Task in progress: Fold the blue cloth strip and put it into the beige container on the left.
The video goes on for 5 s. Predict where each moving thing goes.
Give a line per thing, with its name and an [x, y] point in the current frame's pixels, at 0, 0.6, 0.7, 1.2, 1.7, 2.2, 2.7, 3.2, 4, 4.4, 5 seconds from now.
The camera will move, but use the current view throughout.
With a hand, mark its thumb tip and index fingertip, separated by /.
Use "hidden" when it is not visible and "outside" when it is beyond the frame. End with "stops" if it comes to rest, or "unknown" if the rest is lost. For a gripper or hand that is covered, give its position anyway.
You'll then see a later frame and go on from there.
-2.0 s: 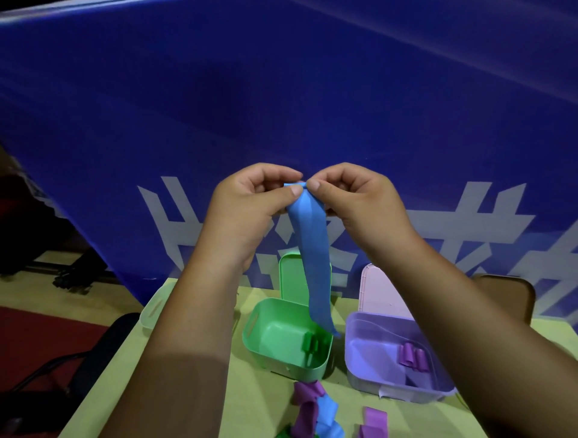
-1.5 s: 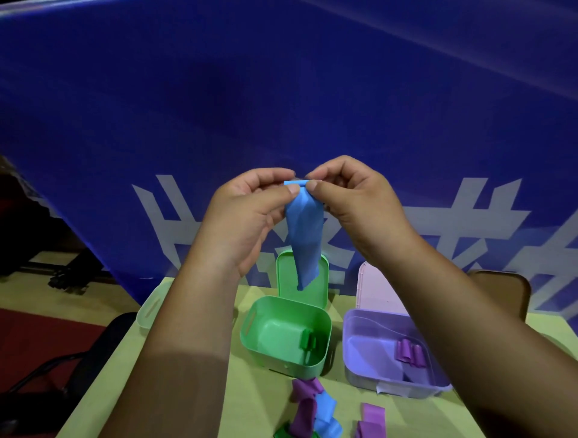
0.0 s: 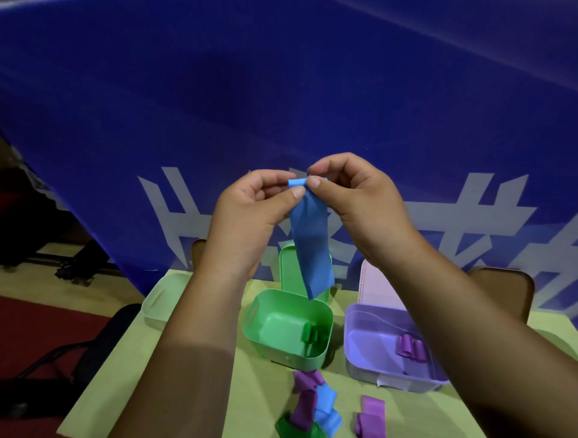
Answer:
blue cloth strip: [312, 235] [309, 246] [309, 244] [305, 239] [309, 236] [314, 238] [316, 231] [319, 228] [317, 225] [321, 229] [322, 227]
left hand: [298, 194]/[294, 181] [303, 200]/[301, 187] [302, 198]/[302, 187] [299, 197]/[301, 183] [303, 197]/[301, 185] [306, 197]/[303, 178] [305, 192]/[304, 186] [305, 196]/[298, 181] [305, 199]/[302, 181] [307, 197]/[306, 190] [307, 204]/[303, 191]
right hand: [312, 183]/[314, 176] [320, 195]/[322, 182] [319, 197]/[323, 183] [322, 186]/[316, 193] [321, 193]/[319, 186] [323, 188]/[319, 188] [325, 194]/[322, 185] [324, 186]/[320, 182] [324, 186]/[322, 186] [326, 201]/[326, 188] [328, 194]/[325, 188]

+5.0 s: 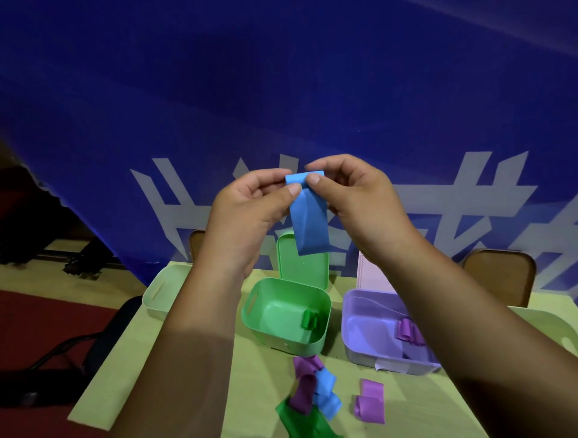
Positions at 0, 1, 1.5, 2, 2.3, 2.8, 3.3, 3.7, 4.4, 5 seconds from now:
blue cloth strip: [309, 212] [301, 208] [313, 210] [324, 214] [338, 220] [356, 226] [354, 222] [314, 224] [198, 225] [171, 244]
left hand: [292, 190]/[288, 176] [291, 187]/[288, 176] [298, 193]/[295, 185] [312, 204]/[307, 187] [322, 196]/[325, 202] [341, 223]/[337, 203] [341, 224]/[338, 215] [311, 231]/[308, 209] [189, 233]/[195, 225] [161, 246]/[169, 242]
right hand: [313, 178]/[311, 172] [314, 183]/[311, 171] [318, 184]/[317, 178] [332, 187]/[330, 188] [340, 203]/[343, 188] [363, 201]/[354, 209] [361, 225]/[360, 207] [328, 227]/[319, 210] [197, 234]/[203, 217] [168, 251]/[176, 244]

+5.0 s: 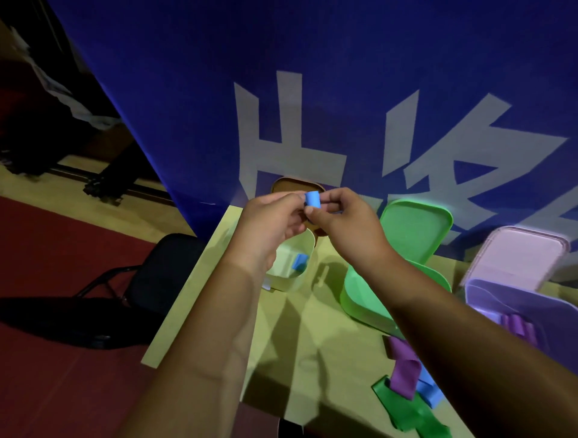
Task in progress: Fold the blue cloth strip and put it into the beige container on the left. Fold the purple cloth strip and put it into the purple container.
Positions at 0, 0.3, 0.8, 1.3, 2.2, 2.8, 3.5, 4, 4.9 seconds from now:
blue cloth strip: [312, 200] [300, 217] [290, 238] [291, 258] [292, 258] hidden hidden hidden hidden
purple cloth strip: [405, 366] [405, 366] [405, 366] [405, 366] [405, 366] [405, 366] [405, 366] [408, 366] [405, 344]
left hand: [300, 200]/[308, 196] [293, 214]/[297, 213] [290, 234]/[287, 232] [287, 249]/[284, 250] [286, 245]/[280, 249] [318, 250]/[321, 252] [411, 379]/[410, 381] [418, 400]/[407, 382] [415, 336]/[410, 320]
right hand: [309, 209]/[316, 201] [291, 225]/[305, 220] [299, 246]/[307, 241] [312, 251]/[318, 248] [310, 242]/[317, 248] [357, 268]/[352, 274] [442, 367]/[441, 374] [441, 393]/[437, 397] [440, 350]/[432, 343]

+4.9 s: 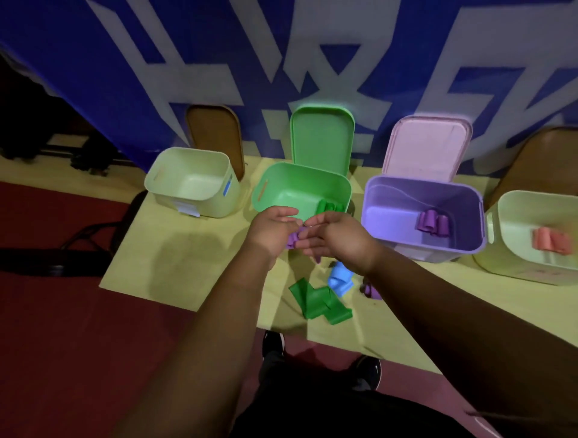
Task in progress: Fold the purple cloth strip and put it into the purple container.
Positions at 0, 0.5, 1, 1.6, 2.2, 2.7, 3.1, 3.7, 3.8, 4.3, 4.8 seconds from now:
purple cloth strip: [295, 238] [286, 145] [283, 84] [284, 48] [297, 56] [318, 102] [337, 108] [336, 136] [332, 139] [328, 141] [342, 139]
left hand: [296, 228]/[296, 216] [252, 115]/[273, 98] [223, 23]/[244, 9] [248, 8]/[262, 38] [254, 71]/[257, 73] [281, 56]/[270, 96] [303, 56]/[316, 95] [311, 108]/[317, 114] [311, 111]/[317, 118] [318, 129]/[320, 126] [321, 98]/[332, 112]
right hand: [313, 234]/[306, 230] [286, 135]/[283, 134] [284, 40]/[296, 65] [309, 18]/[300, 35] [368, 21]/[363, 27] [344, 25]/[336, 51] [339, 26]/[330, 53] [340, 49]/[329, 81] [343, 52]/[329, 81] [344, 46]/[331, 76] [329, 52]/[336, 79]

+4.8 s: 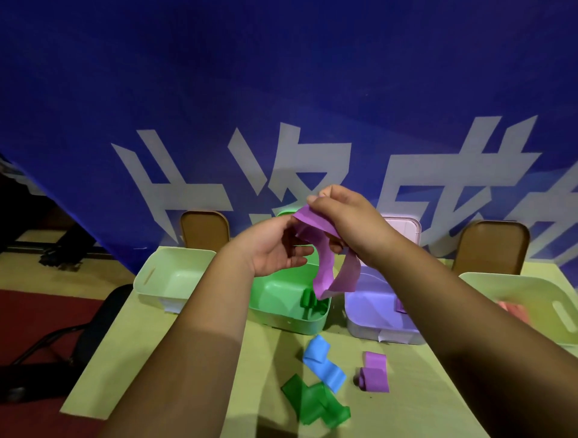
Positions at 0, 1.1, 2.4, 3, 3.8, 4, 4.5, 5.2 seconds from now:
purple cloth strip: [323, 248] [318, 224] [309, 219] [297, 214] [311, 215] [311, 206] [310, 210] [313, 215]
left hand: [304, 218]/[313, 227] [305, 173]/[315, 186] [301, 157]/[306, 155] [299, 161]/[305, 158] [299, 142]/[308, 157] [298, 139]/[309, 152] [297, 142]/[306, 145] [300, 152]/[307, 157]
right hand: [309, 196]/[315, 211] [321, 215]/[329, 223] [314, 179]/[309, 192] [311, 165]/[306, 168] [319, 147]/[314, 160] [319, 142]/[314, 157] [319, 141]/[314, 155] [321, 153]/[317, 165]

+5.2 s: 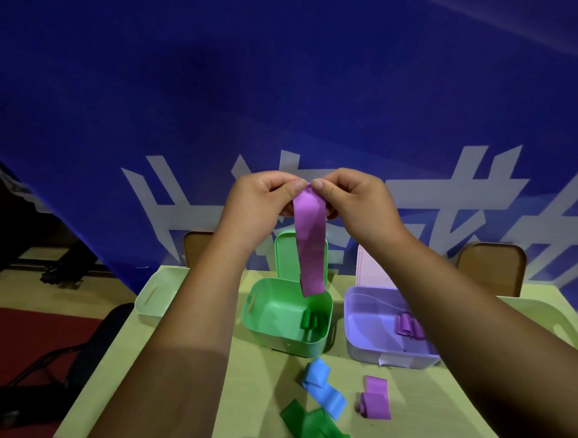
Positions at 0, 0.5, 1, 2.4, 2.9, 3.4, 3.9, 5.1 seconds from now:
purple cloth strip: [311, 239] [310, 247] [315, 244] [305, 237] [318, 236] [301, 237] [305, 231] [309, 220]
left hand: [298, 180]/[305, 185] [301, 195]/[305, 186] [302, 197]/[304, 184] [301, 191]/[299, 182] [302, 191]/[301, 183] [299, 198]/[297, 180] [298, 188]/[297, 180] [296, 177]/[292, 168]
right hand: [318, 181]/[314, 192] [317, 191]/[311, 194] [313, 188]/[311, 191] [308, 189]/[309, 182] [317, 184]/[313, 182] [316, 186]/[312, 189] [315, 187]/[314, 180] [316, 179]/[315, 169]

